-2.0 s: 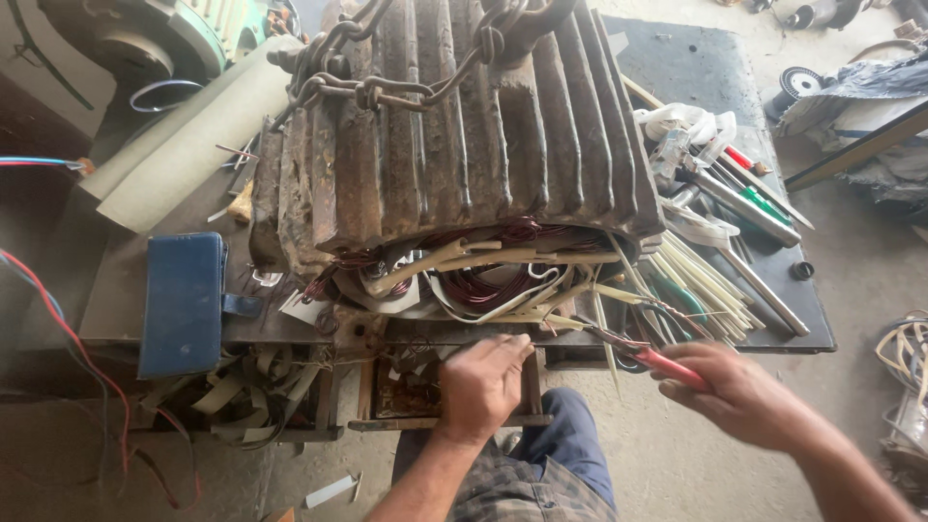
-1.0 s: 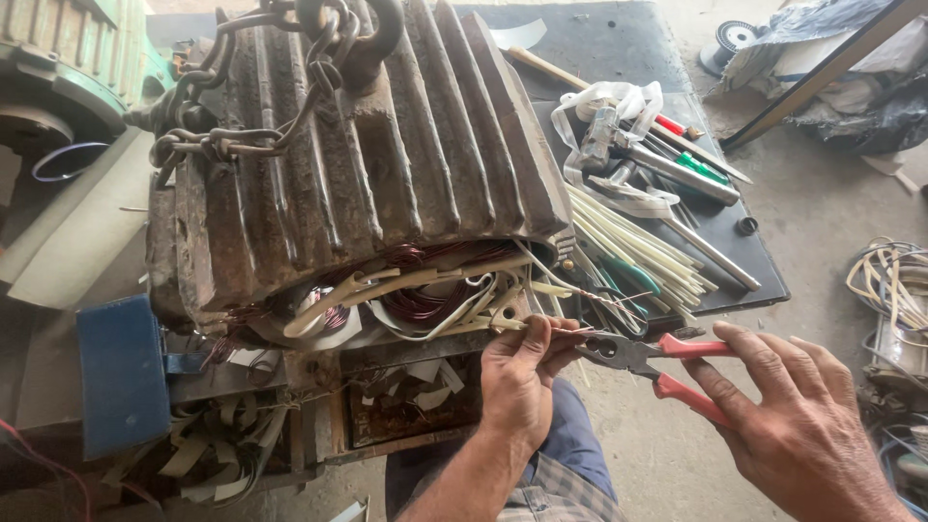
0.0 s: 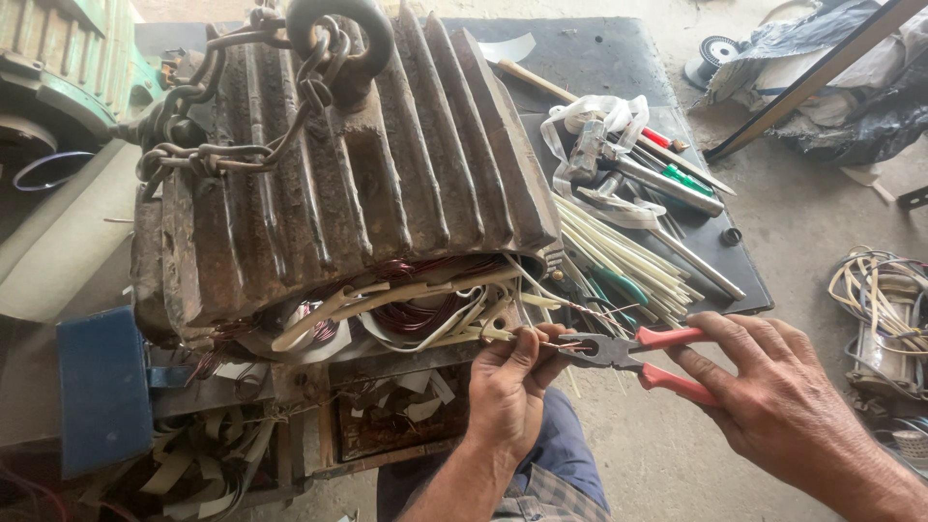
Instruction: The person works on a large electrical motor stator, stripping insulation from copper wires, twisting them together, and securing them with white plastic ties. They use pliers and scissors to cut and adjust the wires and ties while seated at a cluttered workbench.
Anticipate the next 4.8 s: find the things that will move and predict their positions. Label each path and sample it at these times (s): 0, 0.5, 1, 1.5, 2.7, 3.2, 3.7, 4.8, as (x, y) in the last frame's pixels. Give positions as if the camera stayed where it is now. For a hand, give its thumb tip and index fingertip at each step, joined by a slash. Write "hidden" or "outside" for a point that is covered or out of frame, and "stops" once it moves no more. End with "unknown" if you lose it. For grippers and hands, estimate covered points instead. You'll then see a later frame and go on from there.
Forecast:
red-handled pliers: (641, 357) (646, 358) (630, 404) (629, 402) (626, 422) (627, 422) (643, 384) (672, 373)
left hand: (526, 333)/(541, 342) (526, 334)/(541, 343) (529, 334)/(546, 342) (531, 339)/(546, 343) (539, 343)/(551, 347) (537, 343)/(548, 343) (537, 340)/(550, 341) (573, 367)/(581, 364)
right hand: (687, 400)/(689, 365) (689, 393)/(679, 355) (678, 493)/(644, 383) (653, 415)/(677, 374) (651, 489)/(650, 383) (664, 453)/(665, 429) (667, 425)/(693, 379) (714, 412)/(686, 388)

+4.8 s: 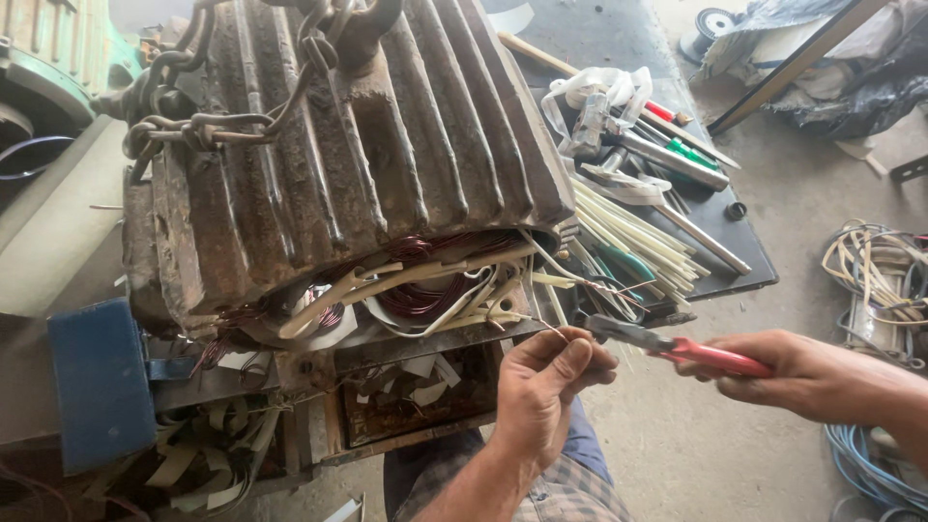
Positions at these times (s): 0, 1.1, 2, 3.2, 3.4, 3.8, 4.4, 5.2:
red-handled pliers: (676, 349) (608, 340) (633, 342) (635, 378) (631, 378) (625, 386) (613, 419) (701, 359)
short sleeved copper wire lead: (539, 322) (529, 326) (511, 320) (528, 316) (529, 316) (527, 316) (536, 321) (526, 315)
left hand: (580, 343)/(588, 340) (564, 363)/(573, 369) (553, 354)/(551, 347) (529, 323)/(548, 321) (530, 321)/(547, 320) (536, 317)/(551, 318) (549, 337)/(569, 342) (556, 308)/(588, 320)
right hand: (717, 388)/(689, 365) (639, 373)/(644, 360) (657, 366)/(633, 340) (639, 421)/(650, 385) (643, 421)/(654, 388) (640, 428)/(653, 400) (641, 456)/(621, 464) (705, 417)/(703, 372)

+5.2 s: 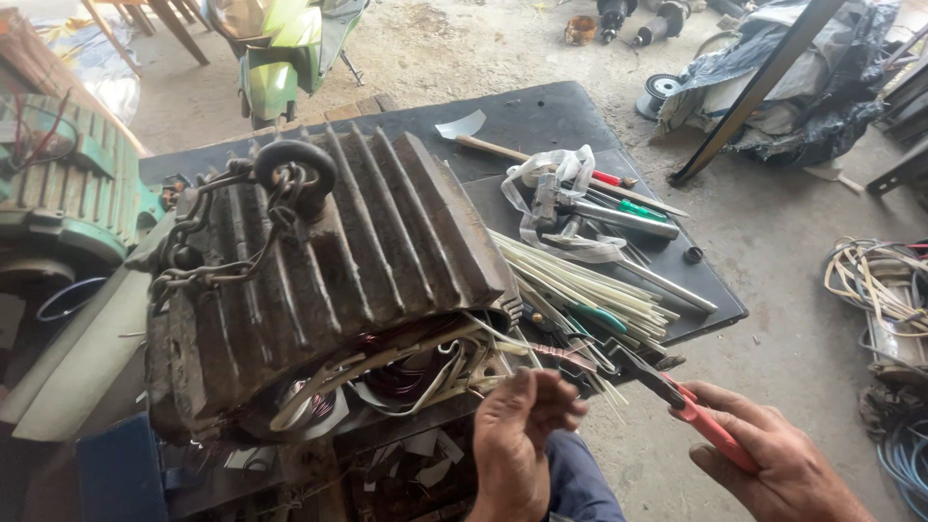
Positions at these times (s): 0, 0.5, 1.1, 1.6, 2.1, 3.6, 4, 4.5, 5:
red-handled pliers: (679, 400) (664, 391) (646, 416) (637, 436) (643, 397) (625, 419) (611, 437) (621, 415) (604, 447)
left hand: (516, 376)/(548, 382) (524, 357)/(552, 345) (521, 371)/(546, 370) (534, 375)/(541, 360) (538, 371)/(546, 364) (535, 369)/(538, 359) stops
right hand: (694, 458)/(684, 412) (688, 437)/(663, 396) (669, 460)/(663, 434) outside/(654, 425) (664, 438)/(676, 381) (645, 469)/(641, 422) (635, 488)/(629, 462) (644, 453)/(648, 380) (643, 476)/(618, 481)

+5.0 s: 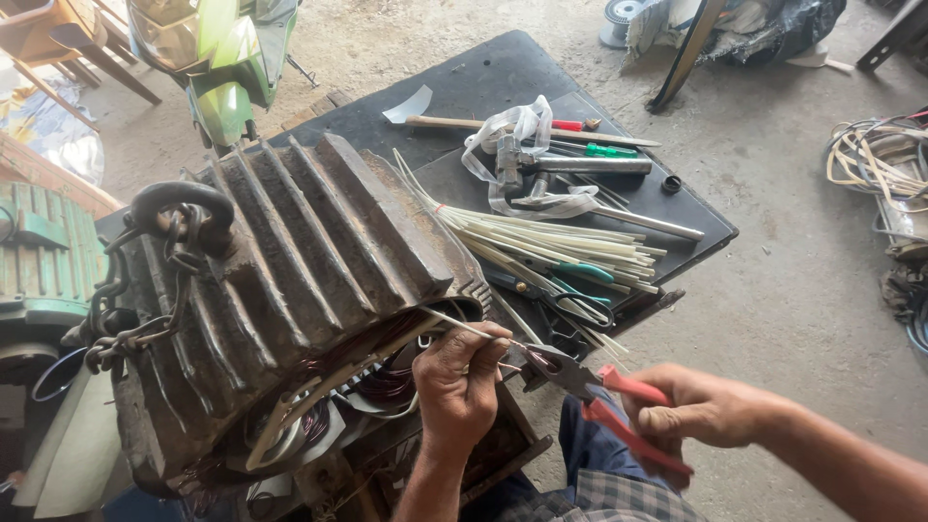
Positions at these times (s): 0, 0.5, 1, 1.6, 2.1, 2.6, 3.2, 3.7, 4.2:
red-handled pliers: (602, 394) (618, 370) (603, 388) (599, 390) (619, 336) (613, 367) (623, 362) hidden hidden
left hand: (505, 340)/(507, 333) (508, 340)/(506, 332) (507, 343)/(507, 333) (506, 338)/(508, 331) (506, 339)/(514, 332) (511, 338)/(513, 331) (506, 337)/(510, 329) (529, 336)/(525, 321) (532, 352)/(535, 338)
right hand: (643, 417)/(623, 423) (632, 424)/(620, 378) (613, 438)/(613, 394) (633, 471)/(596, 376) (650, 362)/(658, 311) (655, 426)/(618, 326) (668, 404)/(614, 333) unknown

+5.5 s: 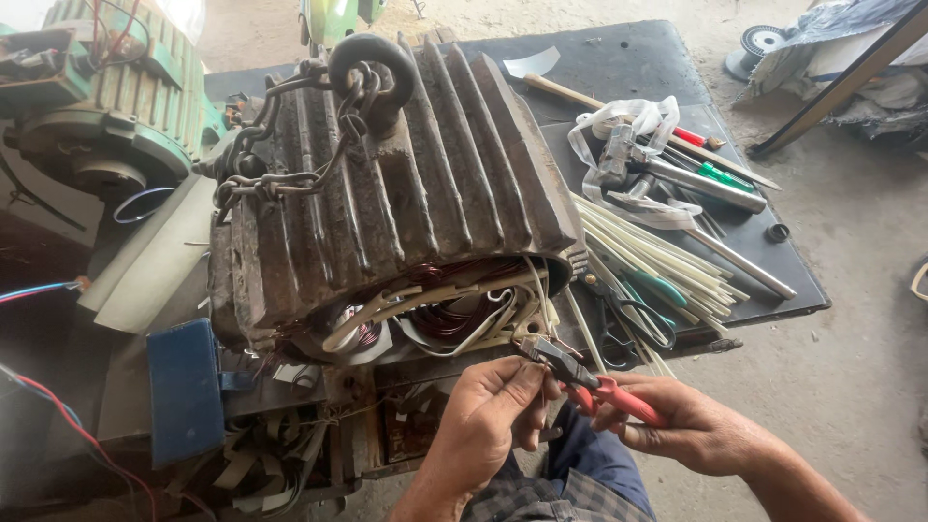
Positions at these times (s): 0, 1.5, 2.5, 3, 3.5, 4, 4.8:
red-handled pliers: (590, 389) (633, 421) (647, 279) stops
long sleeved copper wire lead: (547, 326) (562, 312) (565, 316) (544, 295) (556, 289) (541, 288) (545, 299)
left hand: (534, 363)/(555, 399) (488, 418)/(486, 418) (609, 342)/(588, 304) (582, 304)/(583, 309) (591, 303)/(587, 302) (567, 300)/(570, 285) (534, 328)/(544, 305)
right hand: (622, 433)/(584, 399) (629, 448)/(616, 441) (595, 337)/(578, 309) (564, 329)/(557, 306) (568, 326)/(561, 305) (552, 324)/(563, 309) (560, 328)/(558, 306)

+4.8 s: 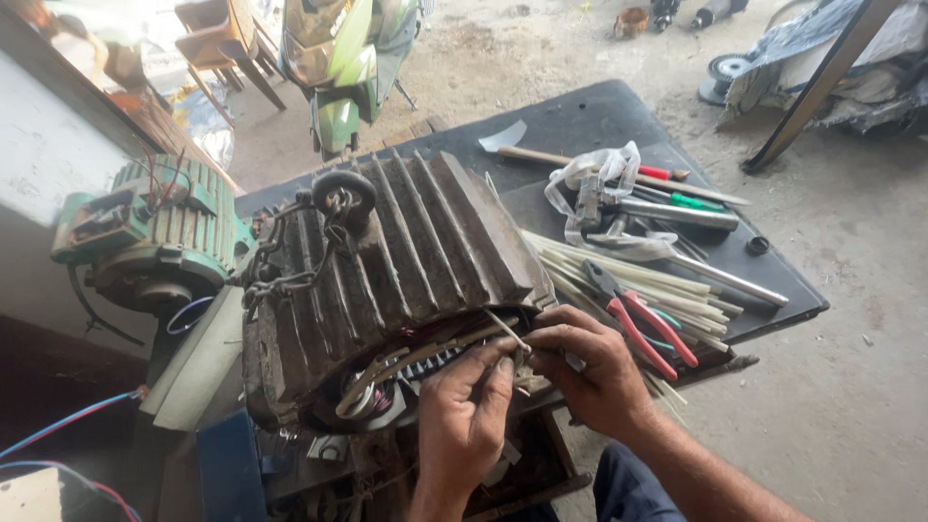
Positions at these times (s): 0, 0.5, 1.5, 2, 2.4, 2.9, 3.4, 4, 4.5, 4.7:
left hand: (503, 365)/(512, 343) (482, 389)/(486, 370) (543, 385)/(527, 370) (540, 383)/(526, 374) (541, 371)/(526, 343) (551, 354)/(546, 338) (529, 349)/(538, 333) (532, 383)/(526, 367) (610, 446)/(606, 435) (626, 445)/(623, 436)
right hand: (532, 362)/(527, 343) (550, 353)/(543, 333) (548, 378)/(545, 371) (550, 364)/(544, 365) (553, 366)/(545, 333) (544, 359)/(543, 344) (544, 353)/(541, 331) (648, 361)/(646, 354) (629, 360)/(632, 338) (624, 368)/(626, 329)

